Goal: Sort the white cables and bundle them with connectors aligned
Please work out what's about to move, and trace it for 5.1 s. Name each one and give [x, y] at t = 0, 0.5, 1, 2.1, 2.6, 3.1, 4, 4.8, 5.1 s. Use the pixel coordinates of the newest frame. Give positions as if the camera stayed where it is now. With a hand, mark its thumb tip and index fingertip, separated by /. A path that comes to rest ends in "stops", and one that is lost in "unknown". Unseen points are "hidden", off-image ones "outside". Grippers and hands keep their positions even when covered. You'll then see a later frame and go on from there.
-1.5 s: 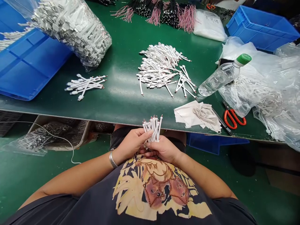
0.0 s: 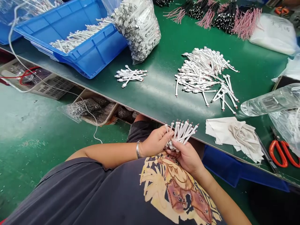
left hand: [174, 133]/[175, 136] [176, 131]/[175, 134] [178, 133]/[174, 139] [180, 135]/[177, 139] [185, 139]/[180, 141] [184, 137]/[178, 141] [187, 141]/[185, 146] [185, 137]/[184, 143] [184, 138]/[184, 144]
right hand: [172, 140]/[169, 136] [172, 139]/[167, 134] [172, 140]/[167, 137] [173, 141]/[166, 140] [171, 143]/[167, 142] [172, 147]/[167, 144] [199, 135]/[192, 129] [191, 129]/[186, 131] [192, 126]/[185, 126]

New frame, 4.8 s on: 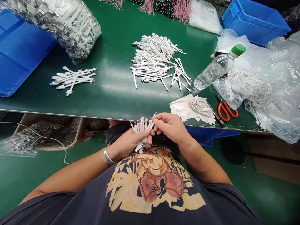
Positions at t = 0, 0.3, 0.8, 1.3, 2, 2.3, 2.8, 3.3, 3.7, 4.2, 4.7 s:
bundle of short white cables: [142, 134] [142, 134] [142, 134] [143, 134] [143, 134] [143, 133] [143, 133] [144, 134] [143, 135] [134, 98] [145, 96]
left hand: [151, 129]/[153, 135] [150, 131]/[153, 135] [152, 131]/[154, 136] [152, 133]/[154, 139] [152, 132]/[155, 137] [151, 130]/[153, 135] [151, 132]/[154, 137] [151, 131]/[155, 137] [152, 132]/[155, 133] [149, 100]/[150, 100] [156, 95]/[156, 96]
right hand: [153, 120]/[151, 123] [152, 117]/[150, 119] [153, 119]/[154, 123] [169, 106]/[167, 112] [158, 121]/[155, 123] [158, 118]/[155, 121] [169, 106]/[163, 109] [162, 113]/[162, 110] [152, 121]/[149, 117] [166, 110]/[161, 110] [154, 112]/[154, 107]

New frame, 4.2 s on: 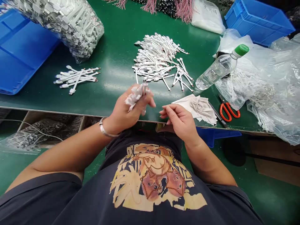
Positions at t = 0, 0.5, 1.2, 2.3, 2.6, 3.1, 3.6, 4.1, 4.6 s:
bundle of short white cables: [137, 97] [147, 95] [150, 100] [146, 118] [146, 122] [143, 120] [143, 123] [141, 121] [142, 120]
left hand: [151, 99]/[153, 100] [158, 94]/[158, 96] [159, 104]/[167, 100] [159, 112]/[168, 116] [153, 111]/[159, 114] [147, 109]/[151, 108] [148, 114]/[153, 110] [146, 111]/[151, 108] [147, 110]/[152, 107]
right hand: [168, 109]/[163, 109] [156, 112]/[156, 106] [144, 108]/[139, 98] [138, 133]/[137, 141] [144, 137]/[140, 140] [157, 134]/[151, 130] [163, 128]/[155, 132] [162, 126]/[157, 132] [158, 123]/[154, 124]

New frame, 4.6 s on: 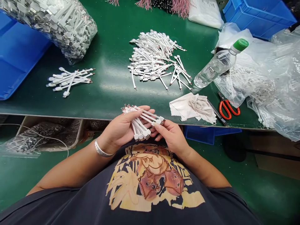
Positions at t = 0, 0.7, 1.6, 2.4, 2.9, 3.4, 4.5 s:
bundle of short white cables: [139, 122] [139, 122] [140, 123] [143, 121] [142, 117] [144, 117] [145, 88]
left hand: [143, 112]/[148, 108] [143, 112]/[149, 108] [144, 112]/[150, 108] [144, 108]/[150, 103] [142, 105]/[149, 100] [143, 105]/[151, 100] [143, 74]/[151, 68]
right hand: [155, 124]/[151, 125] [151, 134]/[148, 134] [153, 134]/[152, 136] [147, 136]/[146, 131] [160, 123]/[150, 131] [143, 135]/[143, 131] [149, 106]/[145, 107]

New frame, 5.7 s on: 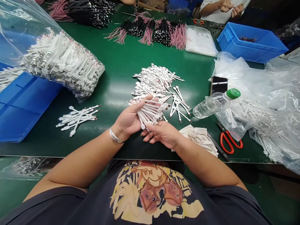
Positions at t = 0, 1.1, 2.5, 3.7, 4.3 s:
bundle of short white cables: [150, 111] [151, 114] [156, 131] [151, 160] [151, 163]
left hand: [145, 101]/[152, 97] [146, 103]/[154, 98] [152, 119]/[162, 116] [150, 191]/[162, 169] [151, 164]/[144, 183]
right hand: [146, 125]/[143, 128] [145, 129]/[144, 129] [149, 145]/[147, 145] [145, 174]/[140, 166] [144, 178]/[139, 179]

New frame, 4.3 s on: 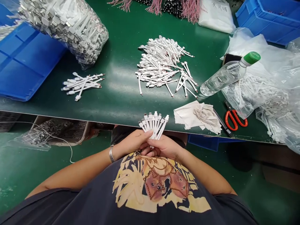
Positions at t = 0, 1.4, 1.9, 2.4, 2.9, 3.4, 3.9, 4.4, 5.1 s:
left hand: [153, 130]/[146, 146] [162, 133]/[154, 138] [158, 131]/[150, 138] [162, 136]/[156, 138] [159, 134]/[151, 140] [157, 133]/[149, 145] [154, 134]/[147, 145] [154, 135]/[146, 146] [158, 143]/[162, 144]
right hand: [146, 140]/[141, 143] [154, 139]/[145, 142] [157, 139]/[144, 138] [157, 138]/[145, 141] [161, 126]/[143, 141] [160, 126]/[143, 143] [155, 129]/[142, 141] [152, 134]/[142, 140] [145, 146]/[145, 152]

